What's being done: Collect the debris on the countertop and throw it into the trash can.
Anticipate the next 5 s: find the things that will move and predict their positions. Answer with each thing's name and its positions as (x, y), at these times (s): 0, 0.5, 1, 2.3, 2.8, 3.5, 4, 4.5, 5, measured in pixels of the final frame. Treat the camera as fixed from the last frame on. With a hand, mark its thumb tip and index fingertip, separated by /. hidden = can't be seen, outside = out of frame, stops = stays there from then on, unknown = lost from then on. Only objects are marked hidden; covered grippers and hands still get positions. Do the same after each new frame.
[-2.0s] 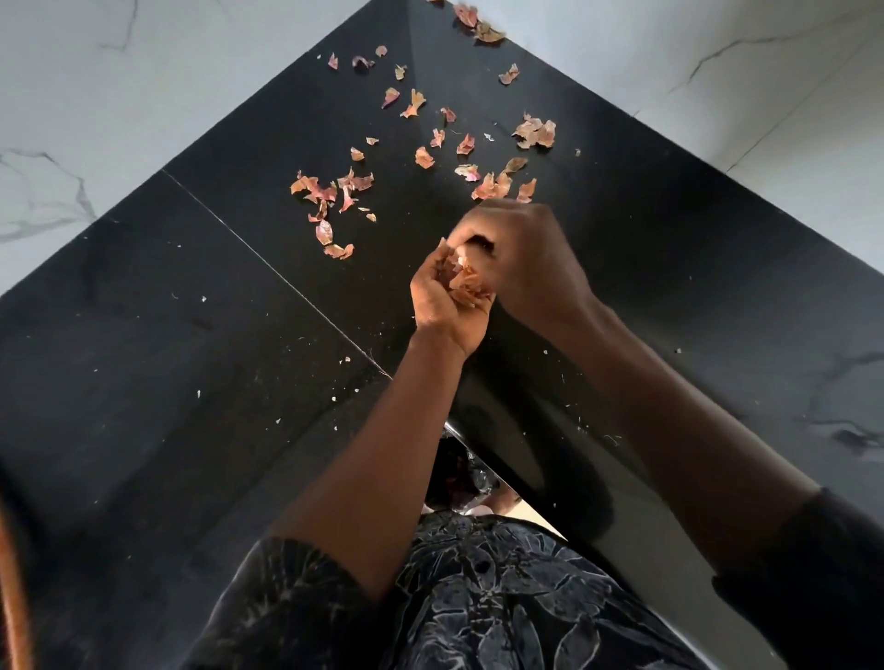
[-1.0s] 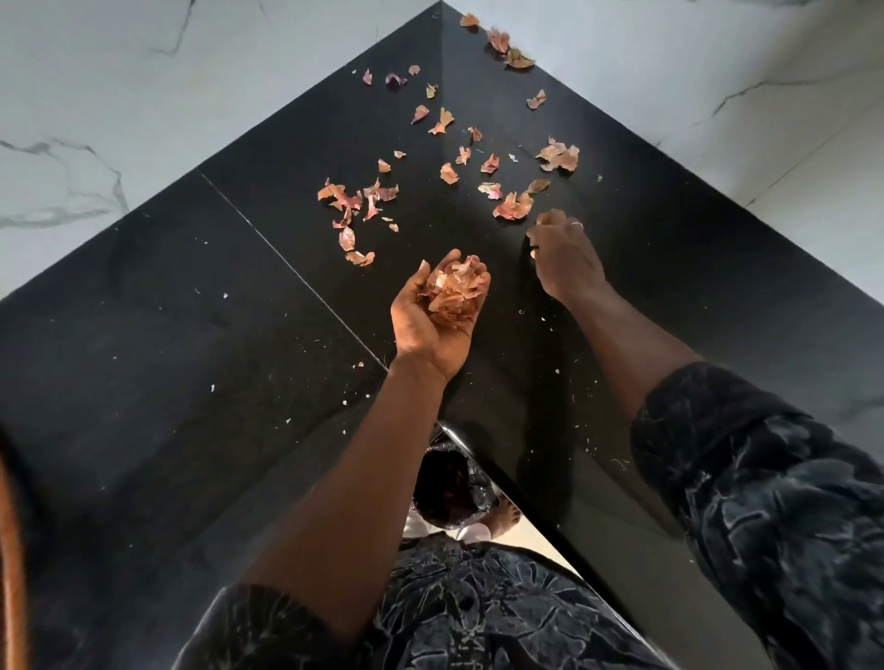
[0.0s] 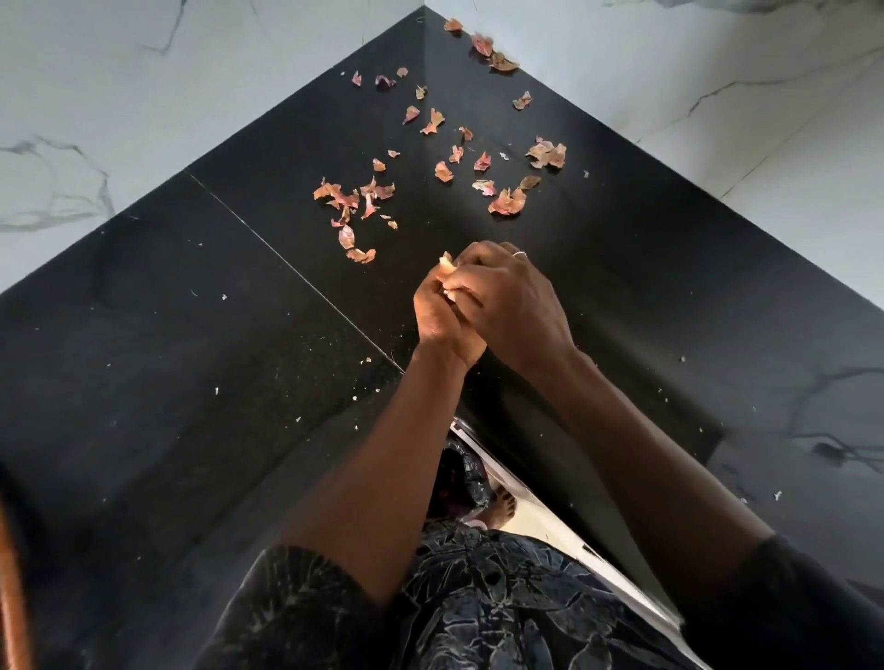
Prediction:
handful of onion peels: (449, 271) (453, 299) (462, 458) (442, 503) hidden hidden hidden hidden hidden
left hand: (449, 272)/(483, 265) (428, 287)/(464, 277) (441, 450)/(468, 435) (438, 475)/(446, 493) (437, 542)/(427, 528) (442, 488)/(441, 433) (429, 409)/(414, 327) (484, 280)/(466, 204) (488, 231)/(470, 167)
right hand: (455, 279)/(447, 282) (489, 287)/(473, 275) (486, 430)/(460, 414) unknown

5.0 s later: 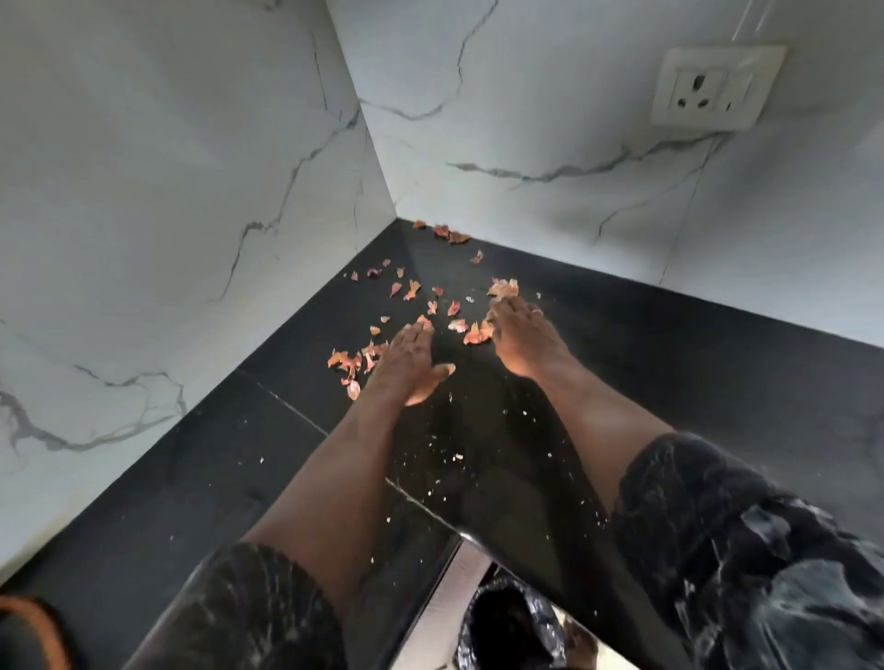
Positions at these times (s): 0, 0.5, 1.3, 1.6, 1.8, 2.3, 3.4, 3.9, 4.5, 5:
clump of onion peels: (478, 333) (478, 333) (472, 343) (454, 369) (441, 376) (418, 400) (396, 398) (390, 406) (407, 410) (339, 441)
left hand: (449, 362)/(427, 319) (431, 369)/(414, 344) (443, 334)/(455, 343) (423, 348)/(455, 349) (405, 359)/(442, 353) (398, 386)/(422, 375) (379, 378)/(401, 369) (368, 388)/(391, 379) (380, 397)/(402, 388) (314, 428)/(336, 417)
right hand: (499, 327)/(494, 297) (479, 353)/(466, 334) (472, 334)/(469, 328) (450, 359)/(450, 355) (488, 356)/(485, 351) (487, 364)/(477, 345) (440, 386)/(431, 362) (455, 369)/(450, 365) (400, 375)/(392, 368) (387, 394)/(380, 391)

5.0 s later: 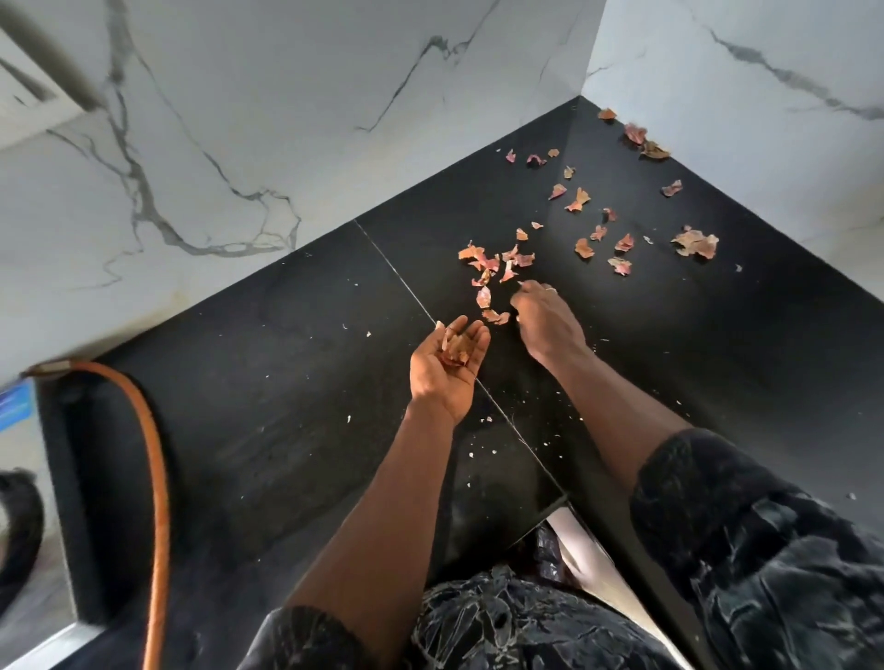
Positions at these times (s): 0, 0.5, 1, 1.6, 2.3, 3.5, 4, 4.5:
thin pink onion peel: (508, 272) (508, 272) (508, 272) (508, 272) hidden (500, 298) hidden hidden
pink-red onion peel: (486, 264) (486, 264) (486, 264) (486, 264) (486, 264) (486, 264) (482, 265) (503, 290)
left hand: (445, 328)/(469, 324) (445, 324)/(468, 316) (439, 329)/(461, 323) (427, 335)/(447, 324) (427, 333)/(453, 323) (441, 324)/(463, 317) (444, 318)/(465, 311) (441, 316)/(463, 309)
right hand: (524, 317)/(515, 311) (525, 317)/(518, 310) (505, 317)/(500, 311) (490, 319)/(474, 294) (471, 279)/(471, 263) (506, 302)/(501, 294) (490, 282)/(481, 260) (507, 288)/(505, 282)

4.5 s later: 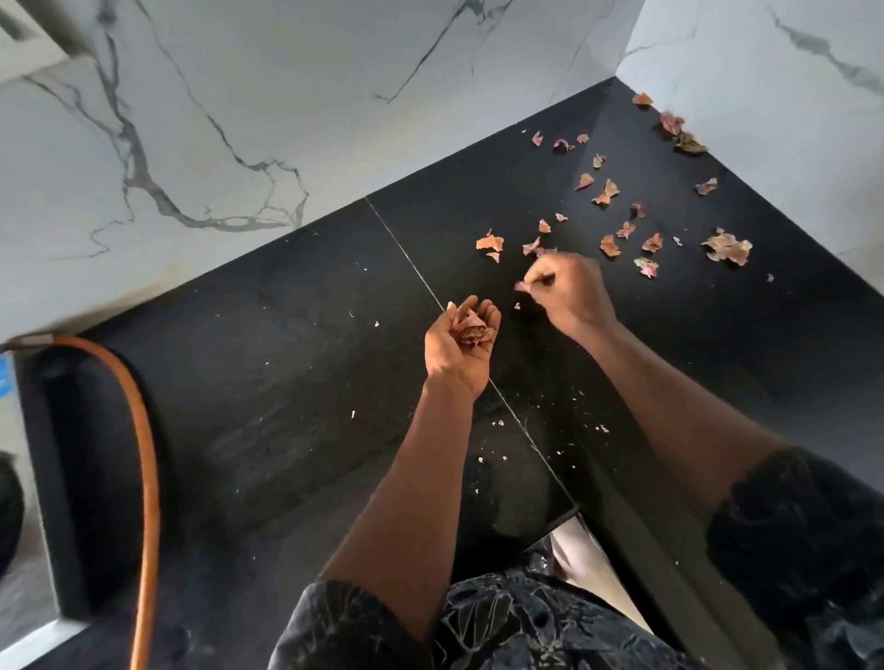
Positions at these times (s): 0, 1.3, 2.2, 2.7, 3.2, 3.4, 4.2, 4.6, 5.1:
clump of onion peels: (472, 327) (459, 328) (469, 325) (475, 332) (485, 325) (489, 316) (471, 322) (460, 327) (472, 319)
pinkish-brown onion peel: (546, 251) (546, 251) (546, 251) (545, 253) (523, 277) (495, 296) hidden hidden hidden
small tan onion peel: (530, 246) (530, 246) (530, 246) (530, 246) (530, 246) (530, 246) (475, 308) hidden hidden
small triangular onion peel: (493, 257) (493, 257) (493, 257) (493, 257) (493, 257) (493, 257) (493, 257) (496, 259) (489, 277)
left hand: (456, 311)/(480, 305) (443, 309)/(467, 301) (453, 306)/(478, 300) (463, 313)/(486, 308) (474, 305)/(497, 300) (479, 300)/(499, 293) (460, 302)/(481, 295) (447, 309)/(469, 301) (458, 301)/(481, 293)
right hand: (529, 286)/(528, 279) (536, 299)/(525, 279) (545, 290)/(543, 283) (547, 266)/(546, 247) (536, 284)/(529, 276) (502, 284)/(497, 284) (485, 306)/(480, 297) (505, 284)/(497, 274) (497, 274)/(489, 268)

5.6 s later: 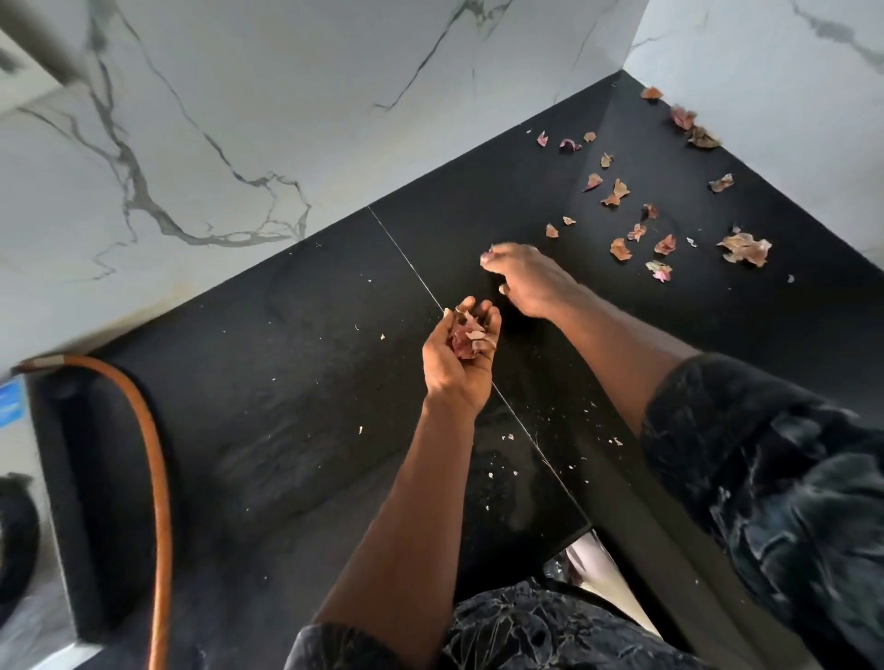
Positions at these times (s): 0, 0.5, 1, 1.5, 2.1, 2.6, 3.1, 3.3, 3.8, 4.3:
clump of onion peels: (470, 337) (476, 335) (479, 336) (491, 330) (496, 336) stops
bright orange onion peel: (488, 257) (491, 298) hidden hidden hidden hidden hidden hidden hidden hidden
small orange onion peel: (551, 231) (551, 231) (552, 227) (540, 294) hidden hidden hidden hidden hidden hidden
tiny onion peel flake: (569, 220) (569, 220) (569, 220) (569, 220) (566, 260) (564, 296) hidden hidden hidden hidden
rounded orange onion peel: (620, 250) (620, 250) (620, 250) (620, 250) (620, 250) (620, 250) (620, 250) (621, 239) (544, 295) hidden
left hand: (457, 316)/(478, 306) (463, 315)/(484, 303) (465, 320)/(487, 310) (480, 306)/(503, 307) (487, 318)/(506, 310) (483, 310)/(507, 306) (487, 314)/(509, 308) (483, 311)/(506, 303) (485, 318)/(509, 312) (484, 318)/(506, 312)
right hand: (510, 281)/(488, 259) (509, 306)/(499, 298) (553, 268)/(547, 237) (548, 295)/(540, 284) (569, 239)/(572, 209) (572, 297)/(565, 290) (541, 272)/(539, 264) (595, 267)/(605, 239) (560, 301)/(550, 295) (641, 302)/(654, 273)

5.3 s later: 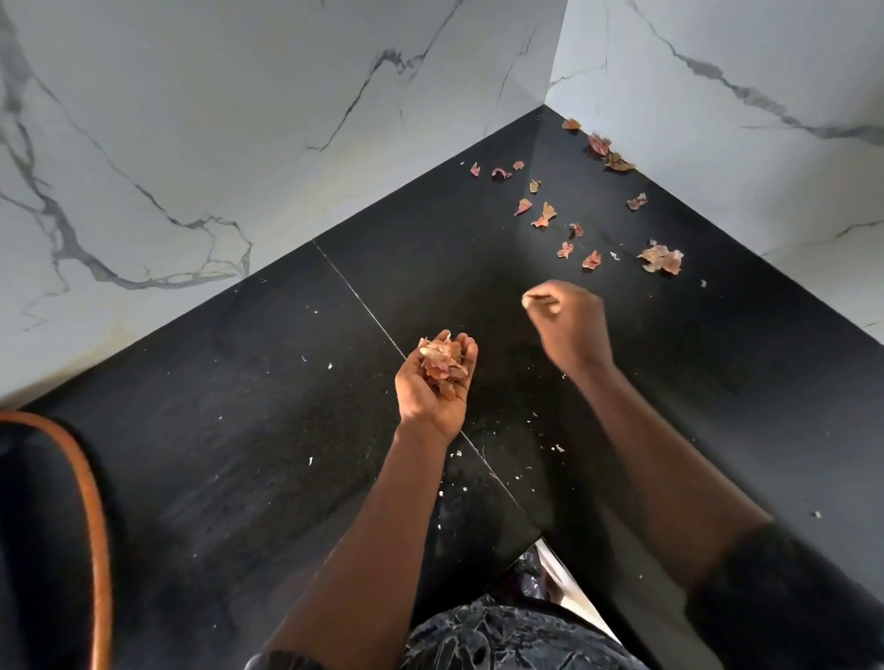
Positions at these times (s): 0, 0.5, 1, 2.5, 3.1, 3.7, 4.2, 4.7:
clump of onion peels: (442, 363) (453, 357) (476, 346) (470, 345) (460, 343) (472, 347) (477, 347) (480, 339)
reddish onion peel: (591, 260) (596, 257) (501, 309) (490, 341) hidden hidden hidden hidden
left hand: (433, 349)/(455, 339) (442, 339)/(467, 335) (463, 329)/(488, 323) (458, 331)/(477, 318) (450, 326)/(468, 317) (465, 328)/(485, 320) (469, 329)/(489, 320) (472, 326)/(492, 312)
right hand: (529, 300)/(527, 293) (588, 287)/(586, 278) (507, 308)/(498, 293) (497, 329)/(487, 324) (552, 259)/(551, 236) (612, 272)/(611, 275) (546, 312)/(542, 303) (506, 327)/(498, 325)

